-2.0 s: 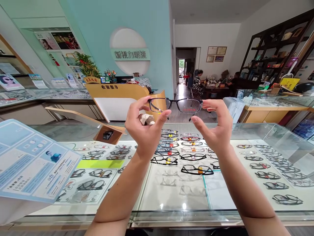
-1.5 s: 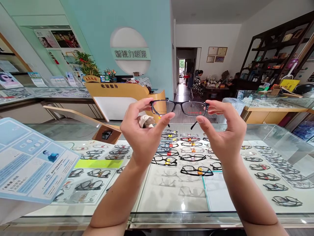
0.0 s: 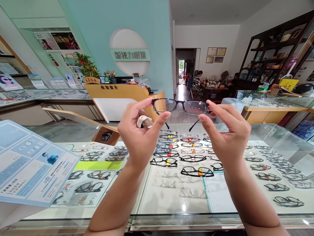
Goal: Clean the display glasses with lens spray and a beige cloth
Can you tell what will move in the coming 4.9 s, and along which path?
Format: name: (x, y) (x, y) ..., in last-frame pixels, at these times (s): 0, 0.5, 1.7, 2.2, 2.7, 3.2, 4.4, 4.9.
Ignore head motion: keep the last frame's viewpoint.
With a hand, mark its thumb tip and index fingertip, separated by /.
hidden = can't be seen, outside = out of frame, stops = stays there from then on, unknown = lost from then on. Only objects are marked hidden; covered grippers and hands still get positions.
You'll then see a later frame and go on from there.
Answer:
beige cleaning cloth: (144, 122) (145, 122) (153, 122) (151, 122) (152, 118) (155, 118) (154, 124) (151, 119)
left hand: (170, 112)/(155, 100) (172, 113)/(156, 100) (174, 112)/(155, 100) (173, 112)/(155, 100) (174, 110)/(159, 101) (177, 111)/(163, 102) (175, 115)/(155, 99) (171, 109)/(155, 98)
right hand: (201, 116)/(203, 103) (200, 115)/(201, 103) (201, 113)/(203, 96) (197, 114)/(198, 102) (198, 113)/(202, 102) (201, 113)/(205, 98) (195, 114)/(198, 98) (202, 112)/(198, 98)

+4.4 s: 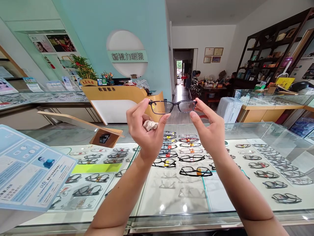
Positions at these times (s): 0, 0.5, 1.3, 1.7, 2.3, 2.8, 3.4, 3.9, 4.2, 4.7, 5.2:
dark rectangular glasses with yellow tag: (173, 107) (173, 105) (173, 104) (171, 105) (178, 109) (180, 110) (181, 109) (177, 110) (176, 110) (176, 110) (182, 111)
beige cleaning cloth: (150, 125) (147, 120) (149, 120) (149, 123) (154, 126) (158, 124) (158, 122) (156, 126) (156, 129) (152, 126) (171, 145)
left hand: (171, 116)/(150, 100) (166, 109)/(150, 99) (167, 110)/(150, 97) (168, 112)/(147, 99) (173, 116)/(154, 102) (176, 116)/(156, 102) (175, 115)/(161, 104) (175, 117)/(154, 102) (176, 119)/(152, 104) (174, 116)/(151, 104) (178, 113)/(178, 122)
right hand: (191, 114)/(194, 99) (197, 112)/(194, 99) (196, 114)/(194, 96) (194, 114)/(194, 96) (203, 106)/(198, 102) (205, 105)/(201, 102) (205, 106)/(200, 106) (203, 107)/(196, 103) (200, 106)/(194, 103) (203, 105)/(194, 104) (183, 122)/(181, 118)

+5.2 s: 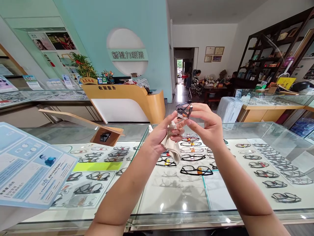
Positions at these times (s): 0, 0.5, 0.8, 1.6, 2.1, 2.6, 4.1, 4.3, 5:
dark rectangular glasses with yellow tag: (184, 110) (186, 107) (183, 115) (186, 132) (188, 132) stops
black round-framed glasses with yellow tag: (166, 161) (166, 161) (166, 161) (166, 161) (166, 161) (166, 161) (166, 161) (169, 162) (178, 143)
beige cleaning cloth: (172, 144) (167, 131) (144, 125) (131, 137) (152, 163) (151, 174) (158, 165) (161, 159) (168, 152)
left hand: (180, 112)/(180, 121) (183, 118)/(177, 120) (158, 125)/(150, 128) (148, 137)/(137, 138) (151, 160)/(149, 167) (153, 174)/(153, 176) (161, 165)/(163, 162) (164, 161)/(164, 161) (176, 143)/(173, 146)
right hand: (185, 121)/(183, 116) (188, 118)/(187, 116) (186, 122)/(186, 121) (187, 132)/(187, 127) (202, 178)/(203, 186) (204, 209)/(201, 213) (198, 205)/(205, 211) (198, 204)/(205, 210) (183, 154)/(185, 156)

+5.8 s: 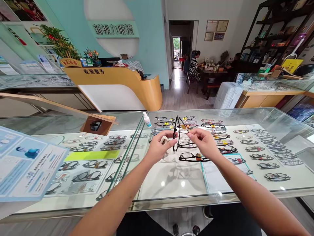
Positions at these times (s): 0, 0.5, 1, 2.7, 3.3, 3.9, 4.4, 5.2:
black round-framed glasses with yellow tag: (177, 133) (182, 137) (176, 131) (189, 137) (196, 135) (196, 132) (187, 137) (184, 145)
beige cleaning cloth: (164, 144) (169, 147) (164, 141) (147, 144) (144, 142) stops
small white spray bottle: (147, 120) (147, 120) (147, 120) (147, 120) (147, 121) (157, 121) (167, 138) (171, 142)
left hand: (178, 140)/(176, 135) (182, 145)/(180, 140) (176, 137)/(173, 133) (145, 129)/(145, 126) (153, 124)/(152, 119) (161, 126)/(152, 121) (165, 124)/(170, 144) (175, 134)/(171, 150)
right hand: (188, 133)/(189, 138) (185, 138)/(198, 122) (191, 139)/(191, 122) (186, 140)/(184, 140) (190, 134)/(188, 135) (192, 133)/(191, 136) (187, 138)/(188, 145) (181, 146)/(187, 153)

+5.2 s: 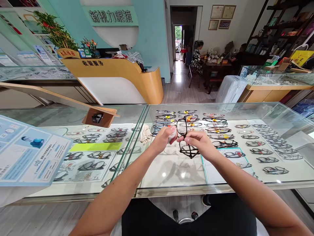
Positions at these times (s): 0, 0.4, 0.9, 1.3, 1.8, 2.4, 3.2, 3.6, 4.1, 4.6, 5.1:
black round-framed glasses with yellow tag: (185, 136) (191, 127) (194, 125) (196, 124) (197, 123) (196, 124) (198, 123) (193, 125) (195, 124) (188, 124) (200, 72)
beige cleaning cloth: (146, 134) (146, 134) (146, 134) (146, 134) (146, 134) (145, 135) (148, 122) (175, 134) (194, 142) (194, 132) (194, 110)
small white spray bottle: (172, 134) (176, 138) (138, 125) (120, 119) stops
left hand: (176, 126)/(172, 142) (184, 135)/(173, 145) unknown
right hand: (182, 138)/(187, 146) (191, 127)/(190, 135) (195, 125)/(191, 128) (196, 125)/(193, 129) (198, 124)/(196, 129) (197, 125)/(195, 129) (199, 124)/(194, 126) (193, 126)/(191, 129) (194, 126)/(192, 131) (189, 126)/(192, 134) (201, 66)/(189, 79)

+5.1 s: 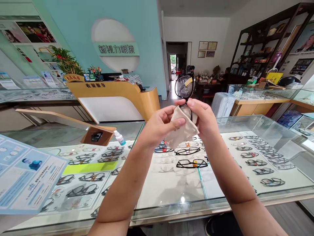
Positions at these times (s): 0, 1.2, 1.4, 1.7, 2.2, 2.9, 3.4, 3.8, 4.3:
black round-framed glasses with yellow tag: (186, 100) (183, 102) (180, 103) (183, 102) (181, 105) (178, 114) (176, 119) stops
beige cleaning cloth: (182, 128) (182, 123) (178, 121) (181, 121) (170, 116) (170, 110) (166, 115) stops
left hand: (189, 119)/(187, 107) (186, 115)/(183, 106) (176, 107)/(180, 108) (185, 116)/(184, 109) (165, 102)/(172, 110) (175, 109)/(171, 106) (166, 102)/(167, 113) (174, 109)/(168, 112) (176, 111)/(168, 113)
right hand: (186, 98)/(180, 104) (182, 103)/(177, 107) (179, 105)/(177, 110) (184, 101)/(178, 105) (183, 105)/(177, 111) (177, 114)/(177, 119) (172, 120)/(170, 126) (172, 120)/(171, 125) (174, 120)/(173, 126)

